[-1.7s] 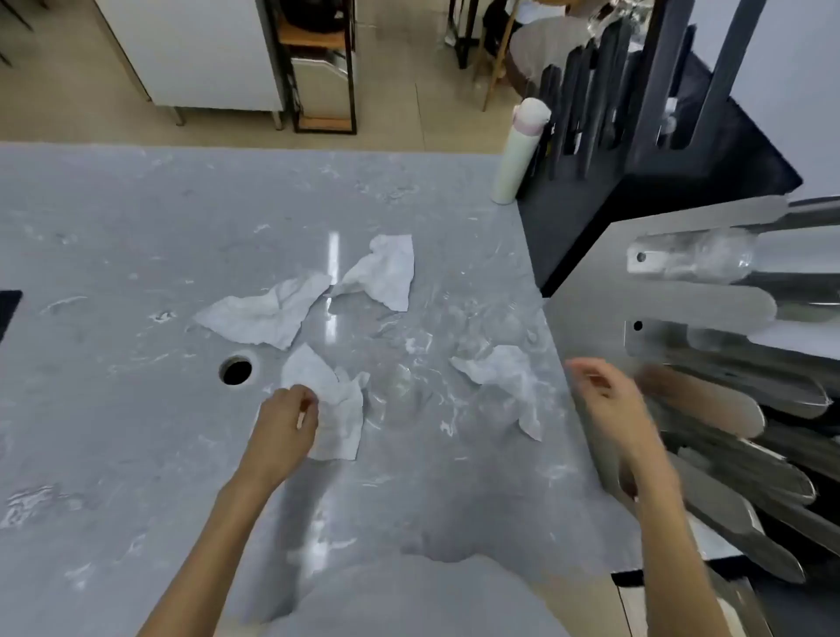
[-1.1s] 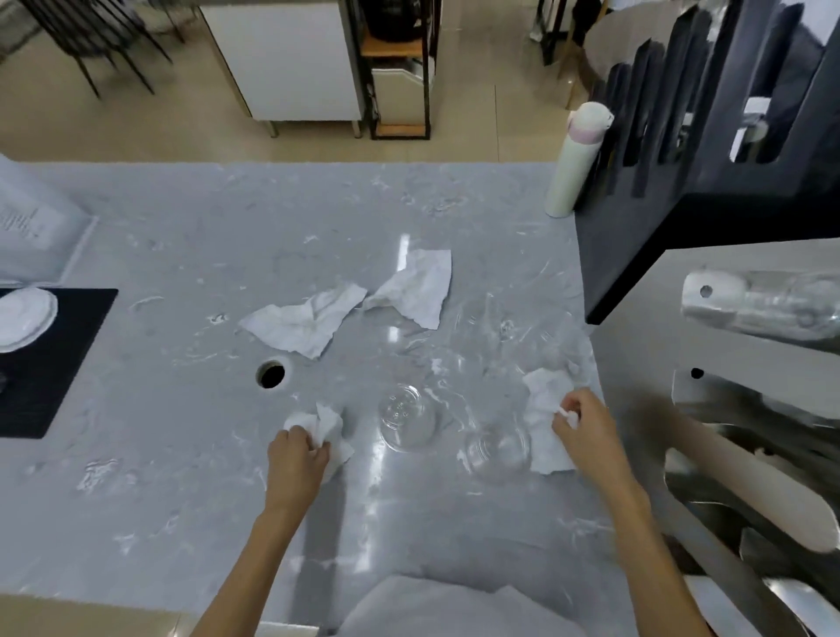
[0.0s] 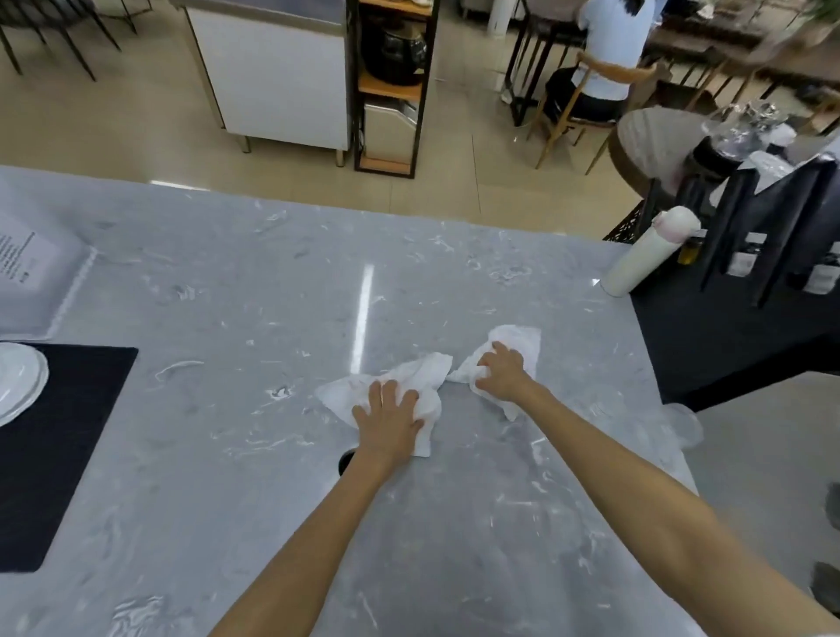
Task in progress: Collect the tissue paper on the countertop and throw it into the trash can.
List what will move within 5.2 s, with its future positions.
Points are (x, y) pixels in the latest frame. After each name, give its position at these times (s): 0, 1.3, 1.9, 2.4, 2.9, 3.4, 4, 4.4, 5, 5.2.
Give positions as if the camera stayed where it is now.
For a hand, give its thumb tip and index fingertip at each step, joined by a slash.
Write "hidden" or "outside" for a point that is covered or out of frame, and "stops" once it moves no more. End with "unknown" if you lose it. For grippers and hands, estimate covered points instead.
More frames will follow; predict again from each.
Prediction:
white crumpled tissue: (499, 373) outside outside outside outside outside outside outside outside outside
large white tissue: (387, 398) outside outside outside outside outside outside outside outside outside
white triangular tissue: (504, 365) outside outside outside outside outside outside outside outside outside
left hand: (417, 419)/(410, 395) outside outside outside outside outside outside outside outside outside
right hand: (476, 376)/(479, 360) outside outside outside outside outside outside outside outside outside

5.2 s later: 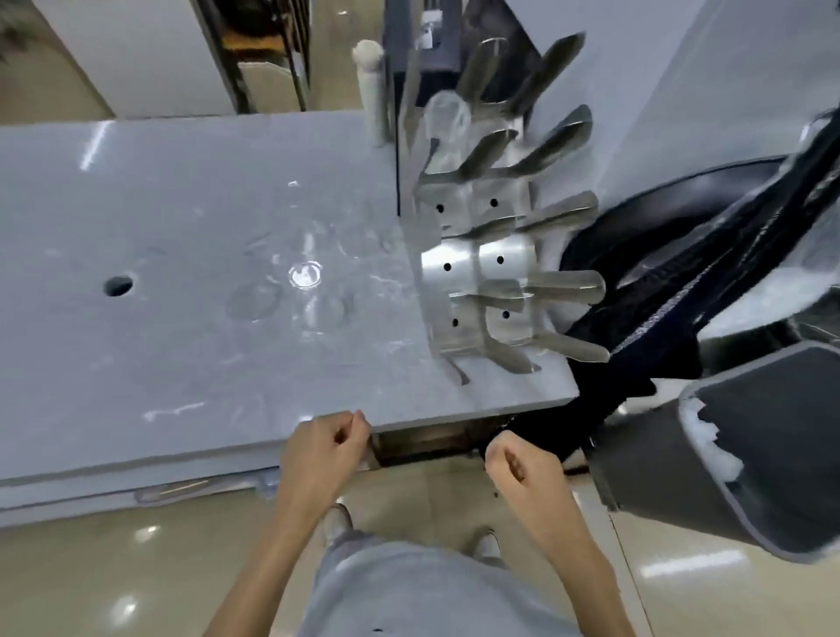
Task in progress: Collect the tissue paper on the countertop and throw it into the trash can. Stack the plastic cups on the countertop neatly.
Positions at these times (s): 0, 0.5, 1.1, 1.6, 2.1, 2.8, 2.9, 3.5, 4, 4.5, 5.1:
clear plastic cup: (255, 297) (255, 297) (255, 297) (225, 282) (213, 320) (262, 308) (265, 307) (267, 304) (256, 286) (231, 275) (225, 275)
clear plastic cup: (324, 310) (324, 310) hidden hidden hidden (327, 279) (324, 263) (288, 258) (251, 272) (227, 264) (223, 267)
clear plastic cup: (310, 240) (310, 240) (310, 240) (310, 240) (310, 240) (310, 240) (310, 240) (310, 240) (310, 240) (310, 240) (305, 220)
left hand: (360, 414)/(340, 455) (166, 370)/(134, 403) (190, 271)/(197, 284) (166, 272)/(189, 287) (172, 306)/(188, 302) (252, 302)/(229, 279) (261, 307)/(234, 273) (262, 308)/(234, 262) (262, 279)/(225, 232) (235, 275)/(190, 237) (226, 275)/(182, 244)
right hand: (490, 457)/(498, 482) (282, 347)/(278, 355) (222, 259)/(232, 237) (197, 285)/(194, 237) (194, 294)/(179, 259) (291, 286)/(315, 239) (297, 273)/(306, 220) (302, 266)/(238, 219) (219, 241)/(196, 213) (246, 186)/(263, 155) (281, 219)/(315, 200)

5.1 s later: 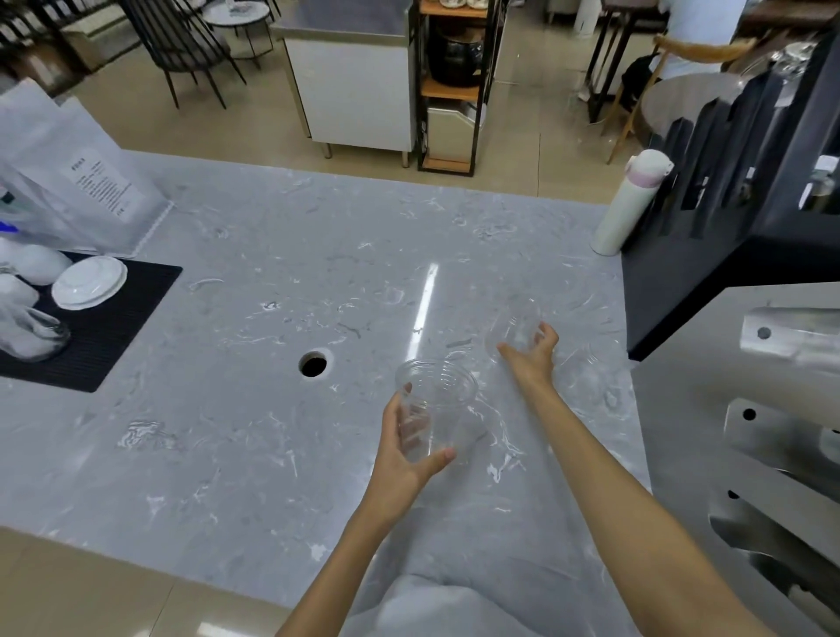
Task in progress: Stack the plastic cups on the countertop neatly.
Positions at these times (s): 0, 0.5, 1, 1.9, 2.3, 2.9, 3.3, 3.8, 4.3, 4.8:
clear plastic cup: (434, 410) (462, 442) (477, 462) (447, 424) (438, 435) (417, 512) (364, 520) (285, 481) (309, 484) (494, 549)
clear plastic cup: (436, 401) (467, 434) (483, 456) (451, 415) (442, 426) (423, 505) (367, 513) (287, 473) (307, 476) (491, 540)
clear plastic cup: (514, 339) (584, 432) (541, 444) (454, 404) (446, 415) (432, 494) (379, 501) (307, 462) (325, 465) (497, 523)
clear plastic cup: (588, 381) (588, 381) (588, 381) (587, 381) (585, 399) (510, 490) (400, 484) (354, 449) (371, 453) (514, 497)
left hand: (463, 448)/(414, 383) (473, 488)/(438, 410) (489, 498)/(474, 412) (469, 473)/(425, 397) (452, 480)/(416, 407) (416, 569)/(403, 476) (367, 571)/(368, 470) (275, 535)/(289, 435) (303, 520)/(327, 427) (464, 515)/(505, 495)
right hand: (498, 343)/(537, 324) (569, 460)/(613, 409) (580, 462)/(586, 396) (569, 348)/(644, 336) (556, 402)/(613, 370) (505, 533)/(516, 473) (385, 503)/(333, 436) (275, 442)/(296, 394) (357, 486)/(400, 434) (463, 630)/(533, 557)

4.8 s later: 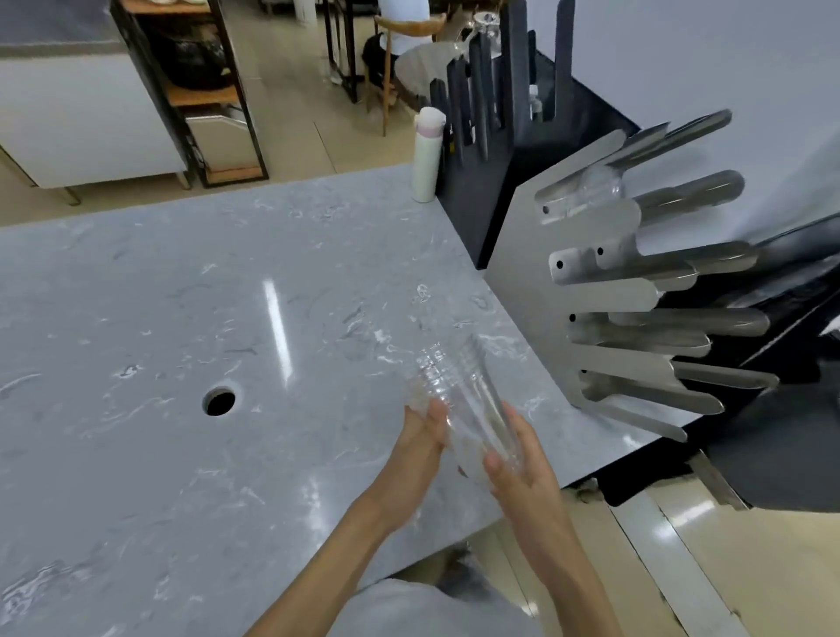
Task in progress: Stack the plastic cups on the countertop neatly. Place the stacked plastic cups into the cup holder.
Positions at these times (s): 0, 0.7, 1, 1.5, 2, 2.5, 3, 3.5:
clear plastic cup: (470, 410) (626, 325) (674, 280) (729, 186) (619, 182) (585, 191) (579, 197) (578, 195)
clear plastic cup: (466, 403) (619, 322) (668, 274) (721, 182) (614, 183) (582, 192) (576, 198) (575, 196)
clear plastic cup: (462, 397) (612, 317) (662, 269) (713, 179) (609, 184) (578, 193) (573, 199) (572, 198)
clear plastic cup: (458, 390) (606, 313) (655, 262) (706, 175) (604, 185) (575, 194) (569, 200) (568, 198)
left hand: (444, 393)/(455, 382) (564, 316)/(550, 303) (616, 268)/(589, 242) (584, 193)/(591, 205) (566, 191)/(575, 185) (546, 205)/(540, 193) (536, 210)/(527, 202) (527, 206)/(523, 204)
right hand: (482, 454)/(495, 396) (633, 365)/(649, 304) (661, 320)/(724, 267) (711, 221)/(789, 157) (627, 208)/(644, 145) (594, 207)/(604, 154) (599, 211)/(600, 157) (600, 206)/(604, 147)

